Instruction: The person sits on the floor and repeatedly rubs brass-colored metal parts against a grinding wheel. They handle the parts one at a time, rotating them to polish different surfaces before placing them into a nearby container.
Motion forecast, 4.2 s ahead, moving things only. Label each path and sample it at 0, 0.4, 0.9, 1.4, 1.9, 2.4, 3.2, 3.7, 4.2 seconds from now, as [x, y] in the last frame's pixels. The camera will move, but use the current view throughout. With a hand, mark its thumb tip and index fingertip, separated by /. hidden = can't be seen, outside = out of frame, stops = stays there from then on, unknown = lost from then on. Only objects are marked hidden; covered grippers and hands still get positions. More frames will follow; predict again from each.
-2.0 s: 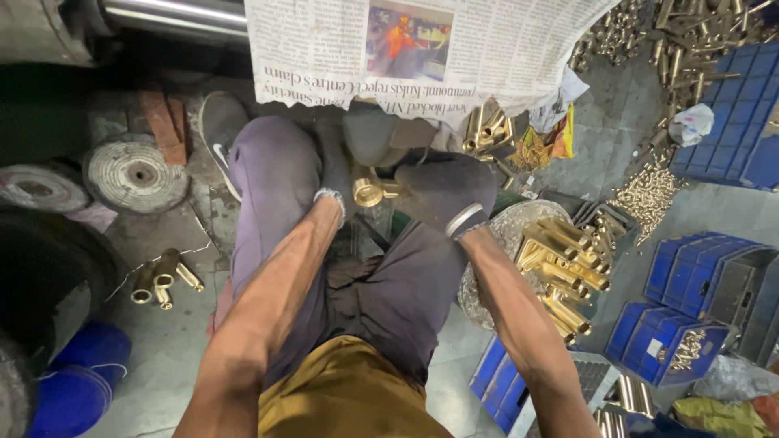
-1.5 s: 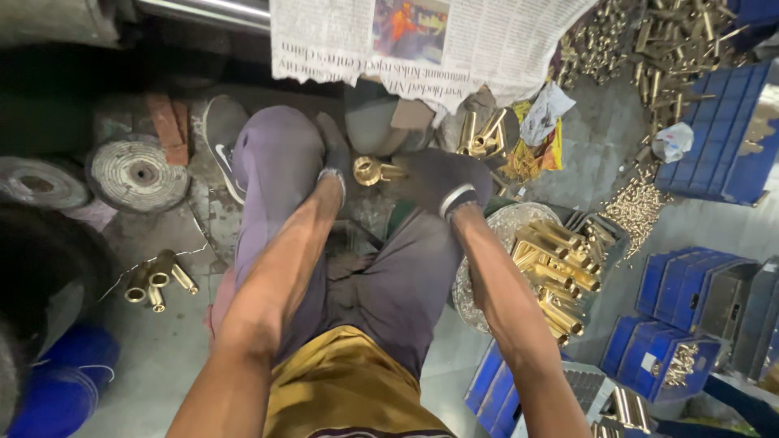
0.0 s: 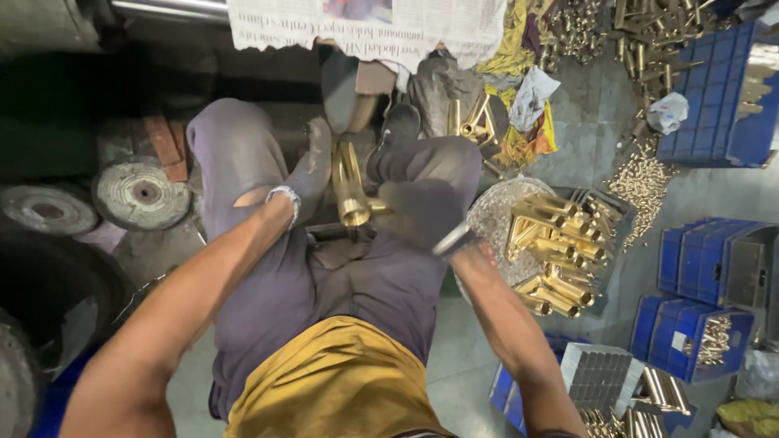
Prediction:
brass faucet body with spout: [349, 189] [351, 162] [350, 162] [355, 169] [352, 169] [355, 166] [365, 270] [366, 272] [367, 264]
left hand: [321, 128]/[350, 148] [310, 111]/[360, 121] [306, 108]/[357, 122] [311, 120]/[359, 129] [315, 115]/[356, 136] [313, 111]/[357, 122] [283, 194]/[380, 196] [288, 191]/[375, 211] [292, 188]/[381, 191]
right hand: [379, 212]/[391, 204] [380, 179]/[394, 164] [354, 180]/[377, 174] [341, 187]/[355, 186] [327, 198]/[335, 195] [327, 187]/[334, 191] [356, 287]/[362, 269] [355, 290]/[365, 272] [360, 283]/[364, 264]

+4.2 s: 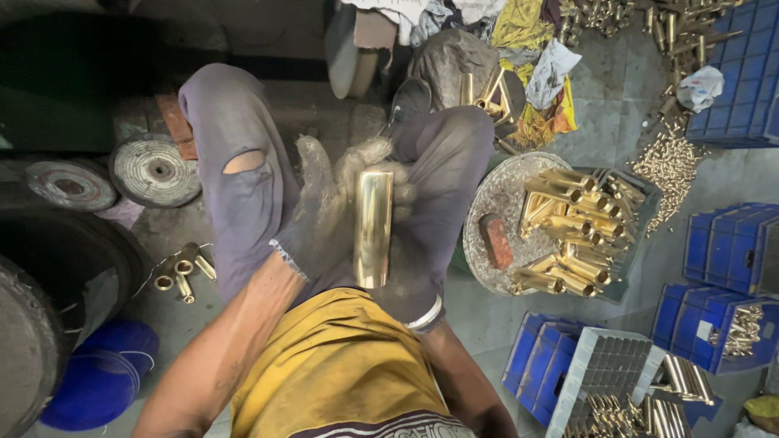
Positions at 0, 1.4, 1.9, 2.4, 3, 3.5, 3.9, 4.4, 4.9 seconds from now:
brass faucet body with spout: [374, 229] [367, 190] [353, 140] [356, 134] [360, 129] [356, 129] stops
left hand: [297, 144]/[388, 152] [354, 237]/[344, 208] [354, 175]/[341, 165] [356, 146]/[348, 134] [346, 146]/[342, 122] [327, 146]/[339, 124] [333, 124]/[343, 112] [333, 132]/[340, 116] [334, 142]/[335, 131]
right hand: [367, 250]/[372, 232] [380, 185]/[368, 150] [355, 139]/[344, 117] [361, 123]/[343, 118] [357, 124]/[352, 115] [341, 147]/[360, 118] [350, 131]/[348, 129] [352, 131]/[354, 116] [362, 131]/[350, 125]

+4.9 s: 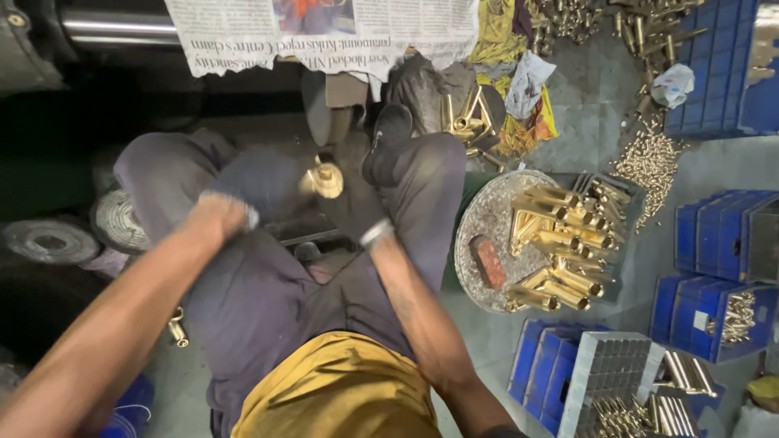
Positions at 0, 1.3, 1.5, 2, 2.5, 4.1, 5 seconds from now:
brass faucet body with spout: [326, 179] [352, 267] [348, 268] [338, 246] [343, 260] [273, 214] [317, 191]
reddish polishing compound bar: [487, 260] [487, 260] [487, 260] [487, 260] [487, 260] [491, 257] [350, 183]
left hand: [310, 193]/[311, 182] [328, 322]/[327, 291] [328, 325]/[325, 294] [279, 269]/[288, 258] [297, 292]/[314, 274] [243, 188]/[237, 172] [288, 167]/[281, 156]
right hand: [338, 176]/[326, 169] [377, 243]/[355, 197] [372, 243]/[352, 200] [367, 233]/[357, 194] [396, 264]/[397, 212] [479, 273]/[495, 247] [344, 206]/[347, 176]

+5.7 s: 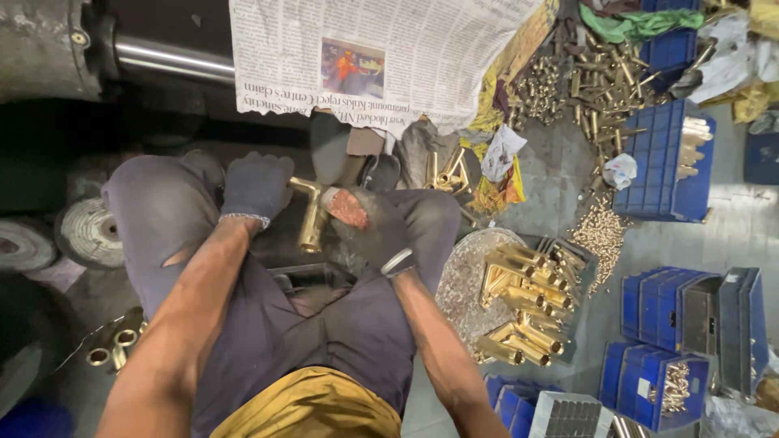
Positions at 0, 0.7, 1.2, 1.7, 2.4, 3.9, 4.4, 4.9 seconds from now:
brass faucet body with spout: [313, 217] [320, 275] [339, 288] [317, 237] [325, 217] [328, 212] [329, 209] [338, 262]
reddish polishing compound bar: [347, 208] [465, 281] [461, 305] stops
left hand: [289, 191]/[282, 178] [290, 242]/[283, 221] [303, 253]/[294, 230] [281, 218]/[278, 205] [287, 192]/[285, 191] [286, 181]/[284, 184] [284, 186]/[280, 187] [288, 229]/[286, 225]
right hand: [334, 221]/[351, 187] [450, 288]/[472, 277] [392, 319]/[388, 270] [327, 267]/[306, 243] [334, 230]/[309, 219] [333, 218]/[311, 210] [338, 214]/[312, 211] [351, 271]/[324, 267]

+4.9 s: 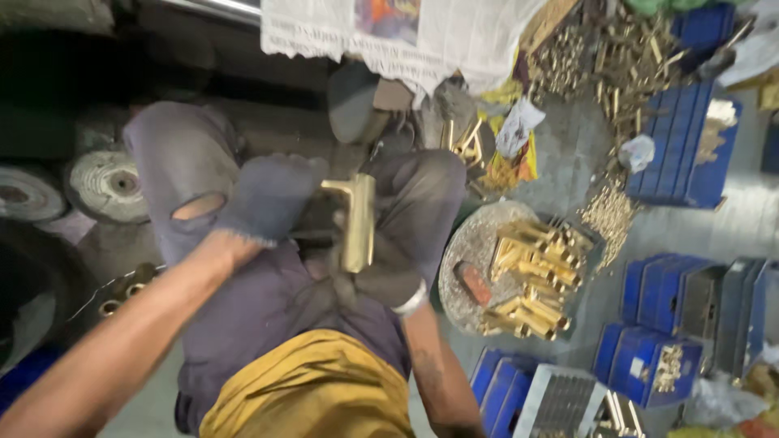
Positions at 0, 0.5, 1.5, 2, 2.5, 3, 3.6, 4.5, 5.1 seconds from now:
brass faucet body with spout: [359, 223] [378, 269] [350, 175] [350, 162] [351, 156] [348, 192] [374, 280] [350, 172] [351, 181]
left hand: [312, 184]/[309, 179] [331, 225]/[332, 220] [328, 164]/[317, 158] [325, 160]/[324, 157] [328, 156]/[326, 155] [325, 176]/[327, 169] [345, 233]/[346, 228] [323, 154]/[316, 153] [325, 168]/[319, 162]
right hand: [371, 234]/[344, 228] [367, 310]/[354, 268] [354, 180]/[338, 171] [357, 172]/[343, 161] [354, 166]/[343, 156] [353, 234]/[340, 192] [362, 326]/[354, 258] [344, 196]/[334, 182] [339, 211]/[335, 193]

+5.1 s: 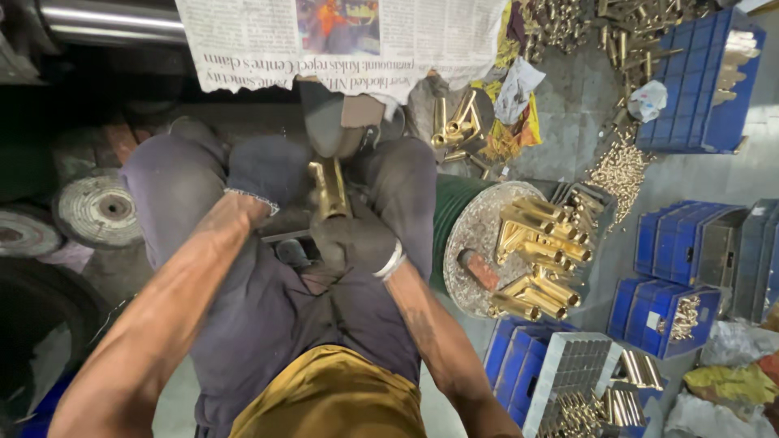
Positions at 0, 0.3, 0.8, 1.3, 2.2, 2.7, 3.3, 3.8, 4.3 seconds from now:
brass faucet body with spout: [330, 189] [328, 172] [326, 162] [338, 243] [353, 286] [310, 243] [259, 204] [290, 197] [302, 191]
reddish polishing compound bar: [478, 269] [478, 269] [478, 269] [478, 269] [478, 269] [473, 271] [465, 274] [375, 213] [332, 182]
left hand: [301, 175]/[294, 169] [295, 157]/[289, 154] [296, 143]/[296, 134] [298, 206]/[301, 200] [333, 245]/[327, 228] [302, 207]/[299, 185] [258, 159]/[260, 142] [286, 167]/[288, 162] [306, 170]/[301, 158]
right hand: [319, 227]/[312, 207] [319, 200]/[311, 182] [321, 182]/[313, 169] [334, 296]/[325, 240] [328, 338]/[337, 283] [463, 262]/[482, 240] [473, 290]/[473, 256] [363, 224]/[373, 189] [323, 198]/[331, 174]

